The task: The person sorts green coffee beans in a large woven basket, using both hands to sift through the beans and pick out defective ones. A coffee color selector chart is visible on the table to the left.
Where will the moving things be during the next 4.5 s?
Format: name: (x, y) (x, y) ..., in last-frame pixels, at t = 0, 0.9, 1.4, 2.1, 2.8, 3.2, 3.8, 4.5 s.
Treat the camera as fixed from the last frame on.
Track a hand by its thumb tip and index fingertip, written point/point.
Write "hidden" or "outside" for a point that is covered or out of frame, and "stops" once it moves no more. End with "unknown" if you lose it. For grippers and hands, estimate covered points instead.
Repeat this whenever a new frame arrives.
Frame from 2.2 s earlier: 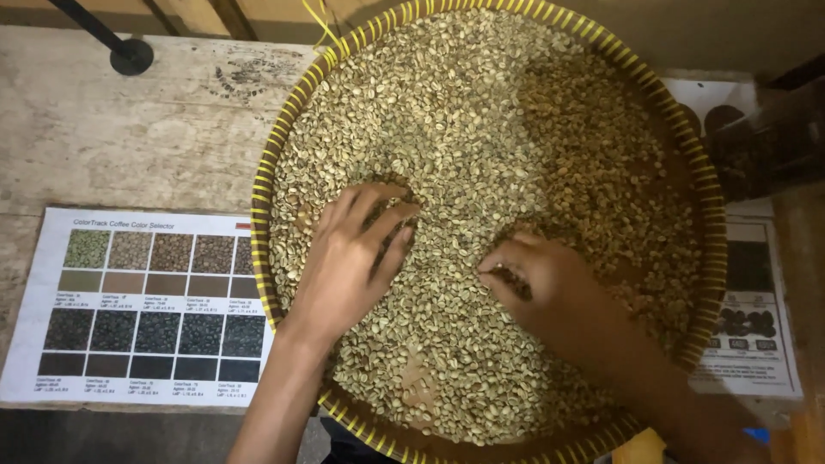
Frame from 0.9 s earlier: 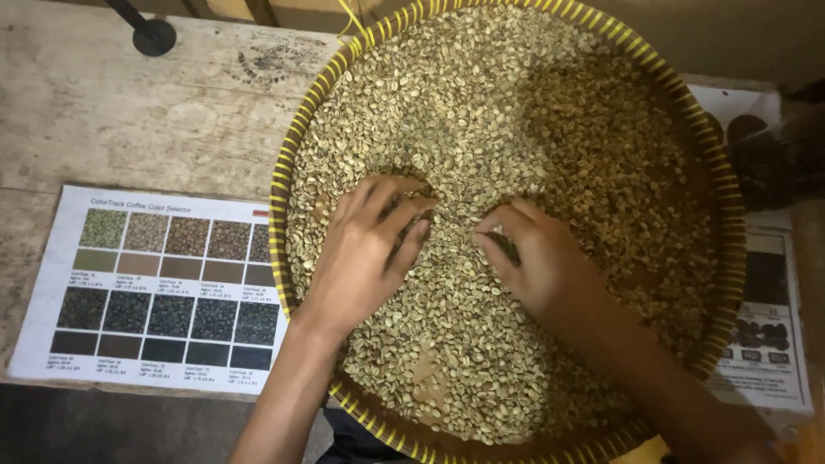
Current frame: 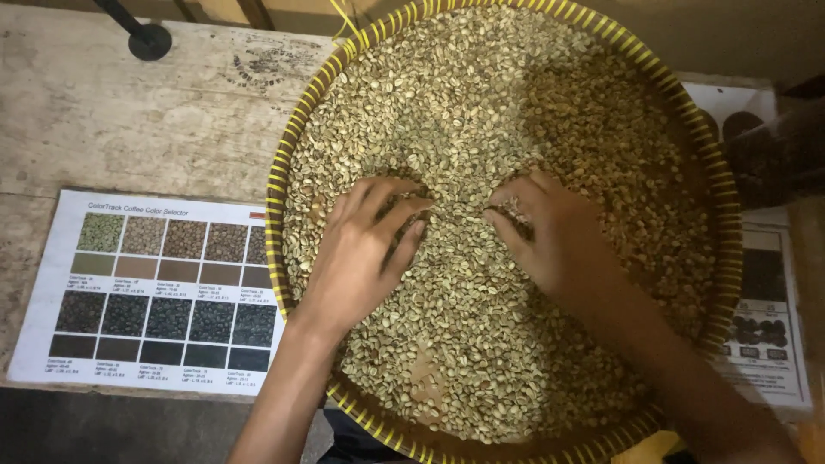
left hand: (422, 229)/(432, 208) (424, 227)/(432, 205) (422, 227)/(433, 207) (423, 225)/(433, 205) (423, 224)/(433, 206) (420, 227)/(433, 206) (419, 227)/(429, 205) (448, 241)/(459, 215)
right hand: (488, 218)/(496, 208) (490, 218)/(492, 215) (508, 194)/(514, 223) (558, 204)/(555, 204) (501, 196)/(496, 196) (571, 161)/(579, 188) (471, 167)/(474, 168) outside

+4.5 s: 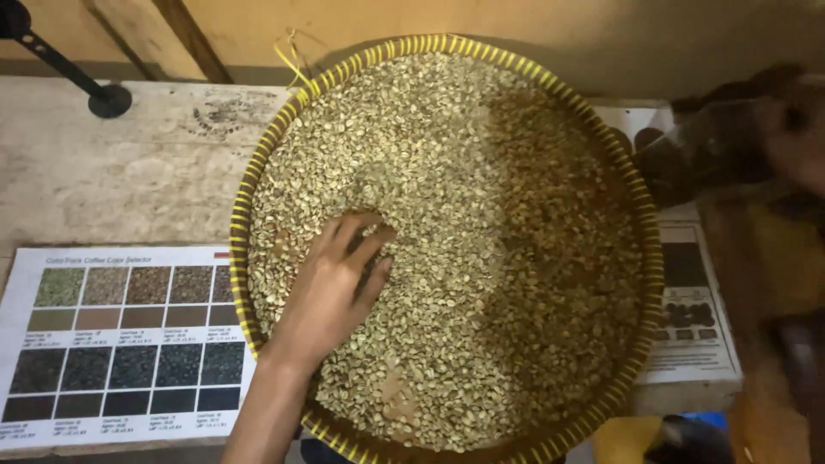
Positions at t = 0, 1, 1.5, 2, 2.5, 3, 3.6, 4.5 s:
handful of green coffee beans: hidden hidden (451, 259) (492, 236) (488, 233) (494, 241) (487, 229) (499, 229)
left hand: (390, 263)/(398, 238) (442, 313)/(453, 270) (401, 307)/(404, 267) (410, 302)/(416, 257) (464, 252)/(466, 238) (479, 232)/(486, 225) (450, 224)/(464, 224) (511, 254)/(520, 247)
right hand: (738, 114)/(767, 119) (491, 289)/(499, 200) (460, 277)/(435, 247) (524, 183)/(452, 202) (527, 171)/(466, 188) (519, 175)/(460, 200) (548, 166)/(464, 191) (544, 166)/(441, 194)

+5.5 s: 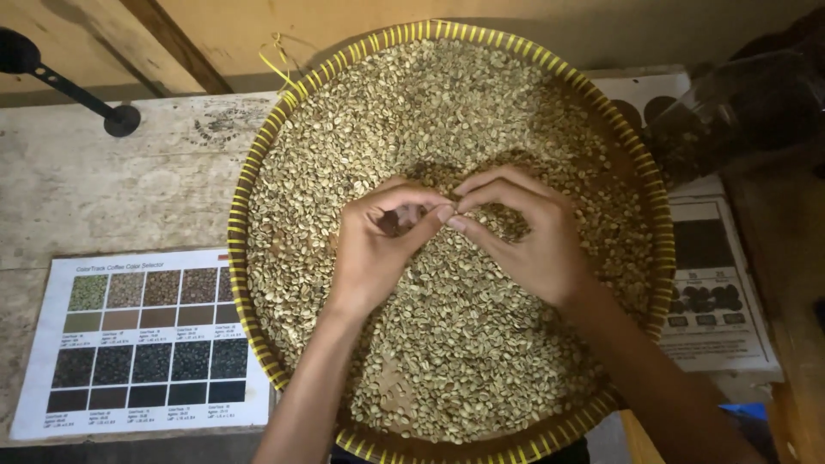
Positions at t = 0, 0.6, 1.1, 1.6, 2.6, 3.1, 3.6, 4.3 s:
left hand: (447, 220)/(449, 208) (447, 218)/(451, 209) (462, 221)/(459, 215) (452, 224)/(443, 197) (418, 226)/(428, 211) (418, 225)/(425, 211) (420, 227)/(422, 211) (464, 268)/(468, 272)
right hand: (457, 218)/(454, 210) (467, 216)/(457, 206) (467, 218)/(444, 220) (770, 81)/(764, 84) (510, 253)/(515, 243) (538, 232)/(546, 226) (506, 238)/(509, 228) (754, 78)/(757, 65)

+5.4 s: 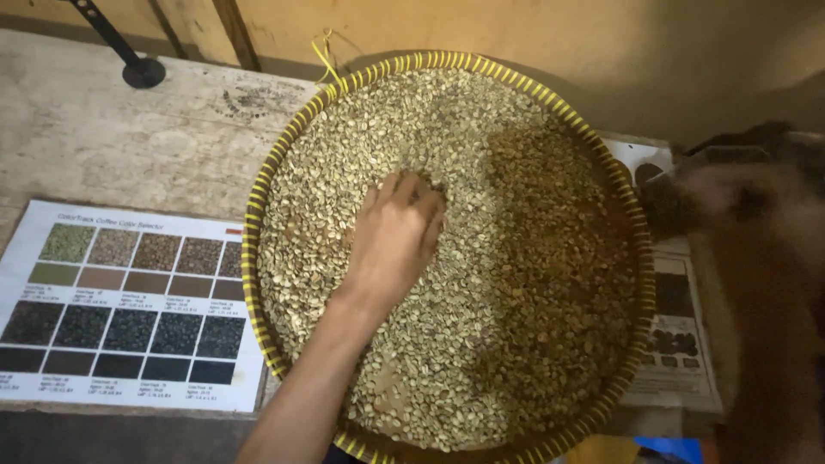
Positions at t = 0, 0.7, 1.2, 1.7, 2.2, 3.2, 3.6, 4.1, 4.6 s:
left hand: (438, 215)/(439, 213) (423, 201)/(453, 193) (453, 229)/(458, 209) (418, 202)/(437, 178) (428, 203)/(439, 184) (429, 207)/(436, 190) (432, 212)/(435, 190) stops
right hand: (711, 182)/(714, 185) (493, 224)/(500, 191) (463, 271)/(446, 248) (484, 337)/(473, 321) (453, 362)/(454, 354) (515, 314)/(508, 327) (474, 323)/(468, 316) (477, 307)/(484, 318) (516, 292)/(522, 298)

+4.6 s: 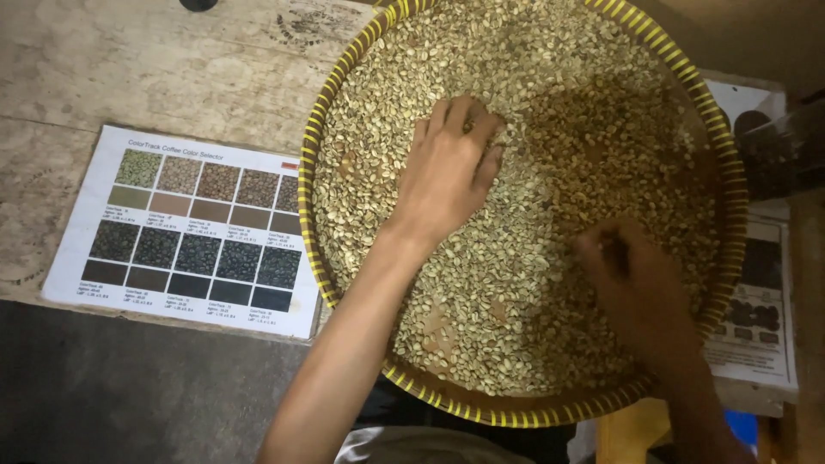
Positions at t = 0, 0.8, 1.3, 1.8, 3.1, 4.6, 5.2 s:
left hand: (497, 155)/(500, 131) (499, 156)/(500, 133) (493, 154)/(496, 133) (543, 177)/(546, 160) (483, 160)/(476, 109) (506, 174)/(515, 168) (506, 169)/(514, 165)
right hand: (581, 244)/(586, 252) (568, 213)/(574, 244) (528, 221)/(525, 218) outside (579, 195)/(561, 148) (566, 184)/(566, 169) (536, 189)/(529, 180)

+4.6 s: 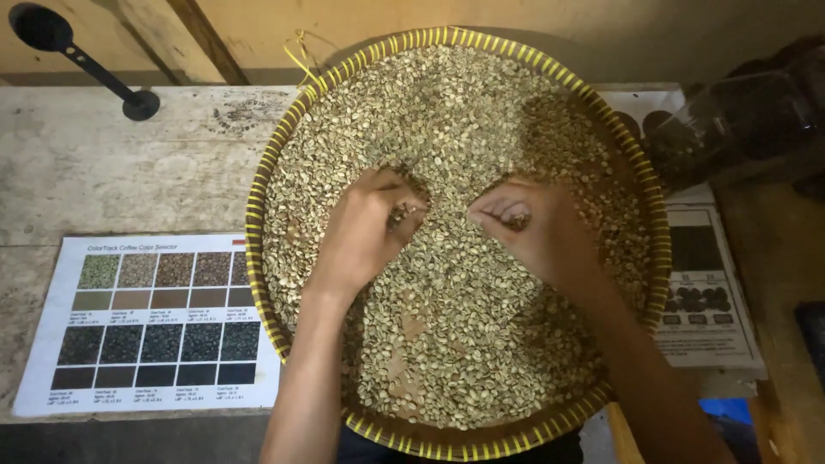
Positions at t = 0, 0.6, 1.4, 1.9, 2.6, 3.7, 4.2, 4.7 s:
left hand: (421, 220)/(428, 213) (419, 216)/(426, 211) (398, 199)/(399, 197) (399, 199)/(398, 198) (396, 204)/(399, 199) (399, 203)/(401, 202) (396, 203)/(399, 199) (387, 196)/(391, 191)
right hand: (478, 218)/(477, 205) (453, 227)/(447, 221) (430, 297)/(423, 285) (423, 300)/(420, 292) (415, 299)/(414, 290) (411, 296)/(407, 288) (440, 254)/(443, 252) (361, 313)/(356, 302)

